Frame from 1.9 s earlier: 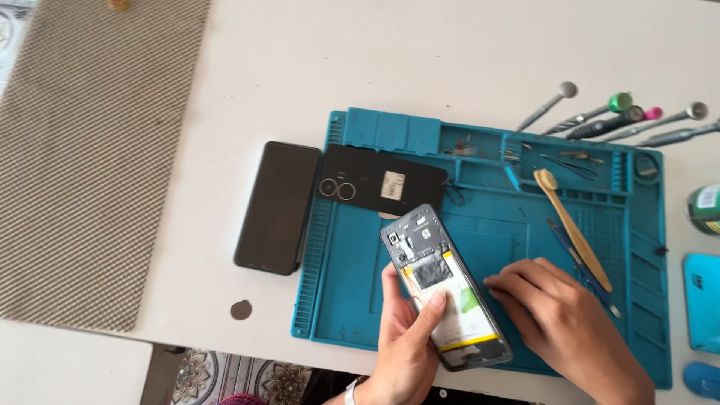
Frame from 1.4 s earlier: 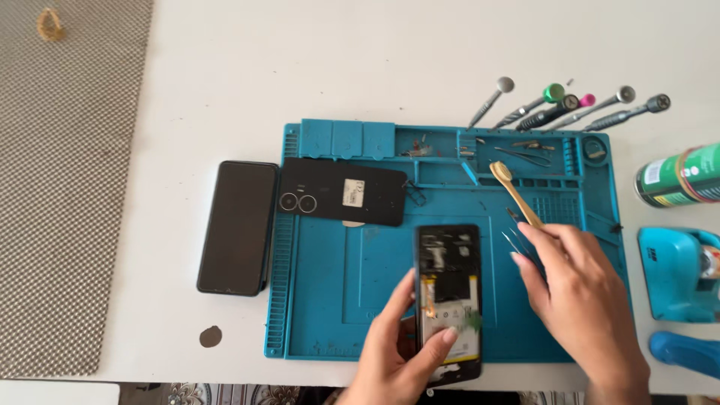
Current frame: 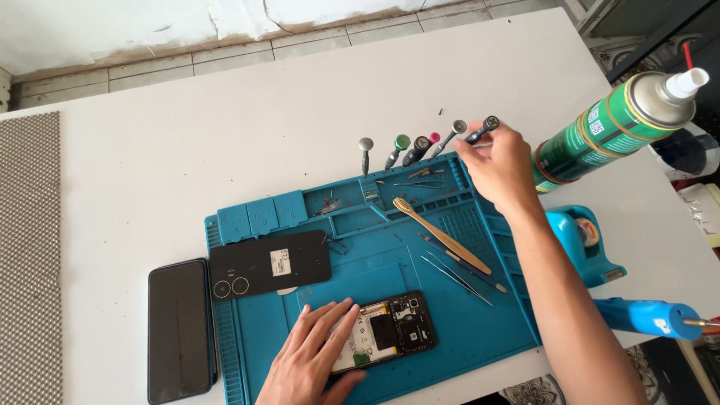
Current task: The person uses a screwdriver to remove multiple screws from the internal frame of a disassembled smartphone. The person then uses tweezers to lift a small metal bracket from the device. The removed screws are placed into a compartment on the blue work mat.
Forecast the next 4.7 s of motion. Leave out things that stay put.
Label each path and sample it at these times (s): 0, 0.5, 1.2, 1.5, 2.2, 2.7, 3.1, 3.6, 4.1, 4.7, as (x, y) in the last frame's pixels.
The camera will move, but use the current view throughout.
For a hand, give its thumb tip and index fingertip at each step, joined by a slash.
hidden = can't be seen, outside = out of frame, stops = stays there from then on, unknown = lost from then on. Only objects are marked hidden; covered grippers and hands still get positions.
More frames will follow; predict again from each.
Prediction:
dark gray precision screwdriver: (479, 134) (544, 168) (455, 289) (457, 289) (447, 294) (453, 293) (450, 292) (455, 295) (447, 297) (439, 297)
left hand: (368, 376)/(356, 306) (388, 399)/(365, 309) (426, 384)/(413, 337) (426, 384)/(413, 337) (425, 383)/(411, 335) (423, 382)/(411, 335) (426, 384)/(413, 338) (419, 377)/(413, 339) (420, 381)/(412, 338) (422, 382)/(413, 337)
right hand: (461, 144)/(475, 131) (516, 177)/(519, 158) (443, 296)/(479, 271) (445, 298)/(480, 273) (429, 302)/(444, 294) (429, 288)/(451, 293) (441, 303)/(466, 273) (445, 307)/(461, 280) (435, 305)/(449, 277) (433, 311)/(443, 279)

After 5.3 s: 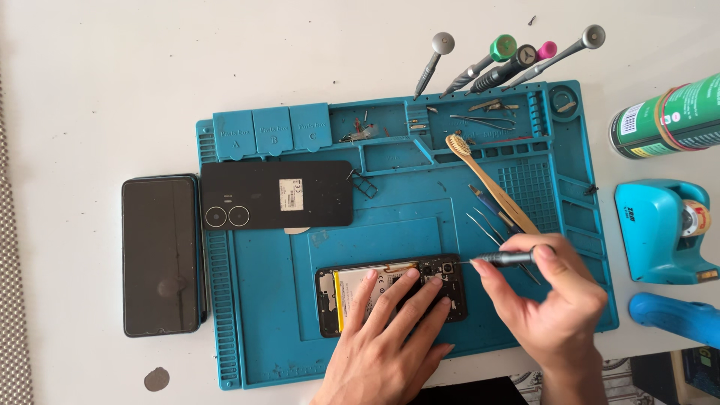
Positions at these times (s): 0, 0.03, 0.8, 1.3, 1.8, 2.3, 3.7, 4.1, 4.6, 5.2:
dark gray precision screwdriver: (507, 259) (507, 257) (512, 261) (510, 260) (504, 265) (503, 268) (531, 287) (541, 281) (530, 228) (468, 229)
left hand: (448, 353)/(443, 306) (448, 353)/(443, 306) (444, 348)/(437, 305) (445, 347)/(438, 304) (447, 347)/(438, 304) (448, 350)/(439, 305) (430, 337)/(414, 290) (386, 313)/(379, 312) (266, 304)/(264, 284) (455, 355)/(442, 314)
right hand: (480, 263)/(513, 251) (480, 261)/(519, 246) (499, 271)/(559, 256) (497, 271)/(556, 256) (479, 272)/(503, 272) (484, 281)/(552, 269) (521, 288)/(604, 270) (546, 281)/(623, 267) (527, 232)/(530, 230) (462, 239)/(466, 224)

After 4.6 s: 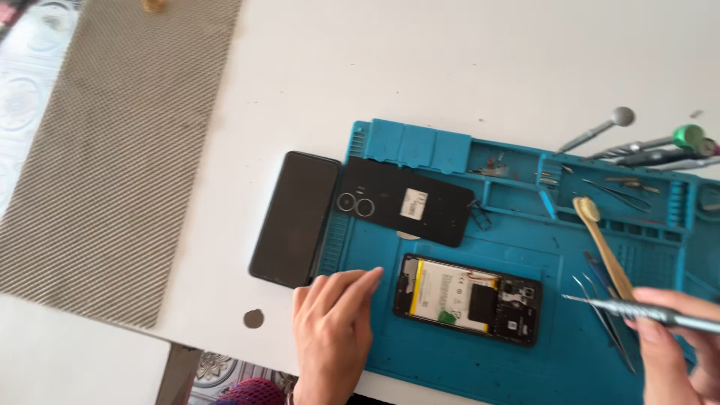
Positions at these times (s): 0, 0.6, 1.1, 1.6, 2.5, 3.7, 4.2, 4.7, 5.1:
dark gray precision screwdriver: (650, 314) (592, 290) (574, 305) (577, 297) (577, 297) (584, 291) (573, 291) (580, 291) (599, 287)
left hand: (371, 287)/(376, 269) outside/(529, 362) (534, 404)/(528, 358) (532, 404)/(530, 356) outside/(532, 356) stops
right hand: (646, 316)/(649, 316) (581, 298)/(591, 285) (558, 306)/(586, 312) (554, 305)/(612, 293) (559, 313)/(610, 296) (568, 299)/(583, 288) (557, 307)/(599, 286) (545, 288)/(584, 290) (580, 296)/(592, 282)

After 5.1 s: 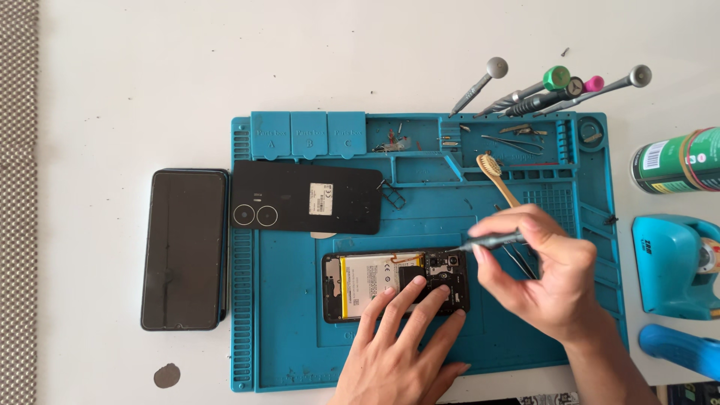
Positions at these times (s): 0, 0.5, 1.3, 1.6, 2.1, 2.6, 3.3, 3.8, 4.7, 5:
dark gray precision screwdriver: (495, 241) (496, 244) (496, 241) (489, 249) (491, 242) (483, 247) (488, 250) (486, 249) (484, 256) (490, 244)
right hand: (482, 254)/(488, 239) (488, 257)/(487, 237) (486, 253)/(487, 233) (468, 260)/(504, 250) (472, 246)/(490, 239) (474, 260)/(482, 248) (485, 263)/(494, 237) (486, 265)/(508, 226) (478, 272)/(499, 241) (471, 247)/(490, 245)

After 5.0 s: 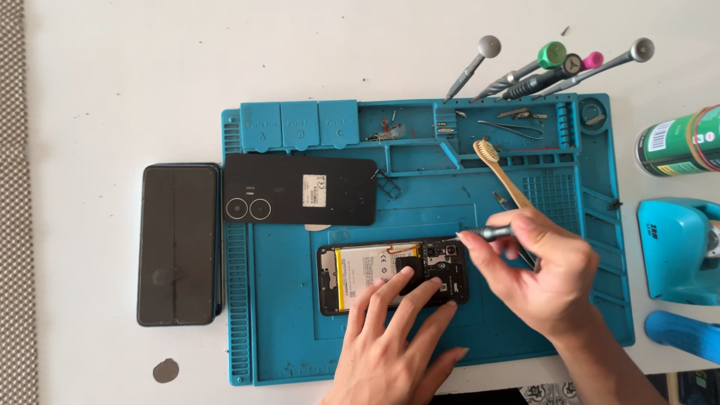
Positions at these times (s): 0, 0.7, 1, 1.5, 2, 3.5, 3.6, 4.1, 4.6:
dark gray precision screwdriver: (491, 233) (477, 239) (515, 222) (460, 253) (439, 248) (450, 325) (447, 327) (474, 331) (546, 267)
left hand: (462, 355)/(447, 310) (461, 357)/(449, 311) (462, 357)/(447, 312) (461, 362)/(449, 313) (460, 365)/(448, 314) (424, 331)/(414, 326) (425, 338)/(416, 329) (424, 346)/(422, 343) (287, 285)/(282, 281)
right hand: (471, 236)/(490, 234) (469, 247)/(470, 225) (504, 240)/(560, 204) (461, 264)/(454, 234) (449, 260)/(453, 236) (452, 346)/(442, 328) (447, 349)/(438, 331) (456, 349)/(447, 353) (522, 277)/(576, 263)

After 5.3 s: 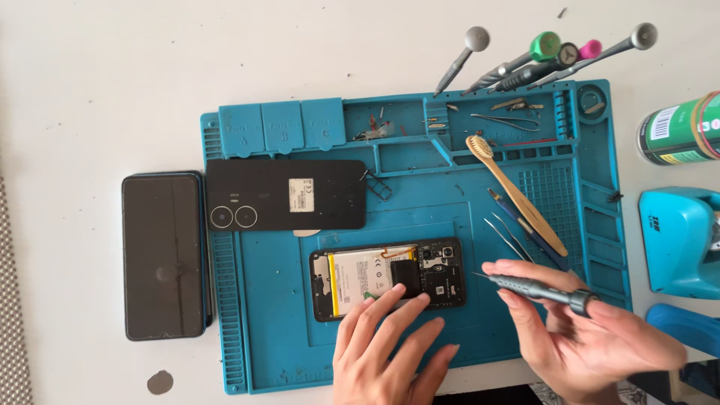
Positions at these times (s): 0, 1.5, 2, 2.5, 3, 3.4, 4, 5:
dark gray precision screwdriver: (538, 290) (501, 286) (513, 264) (503, 285) (506, 267) (504, 270) (504, 281) (508, 272)
right hand: (512, 290)/(583, 297) (471, 279)/(541, 283) (496, 263)/(566, 252) (477, 292)/(558, 291) (476, 264)/(558, 258) (486, 286)/(556, 279) (496, 286)/(558, 290) (484, 280)/(566, 280)

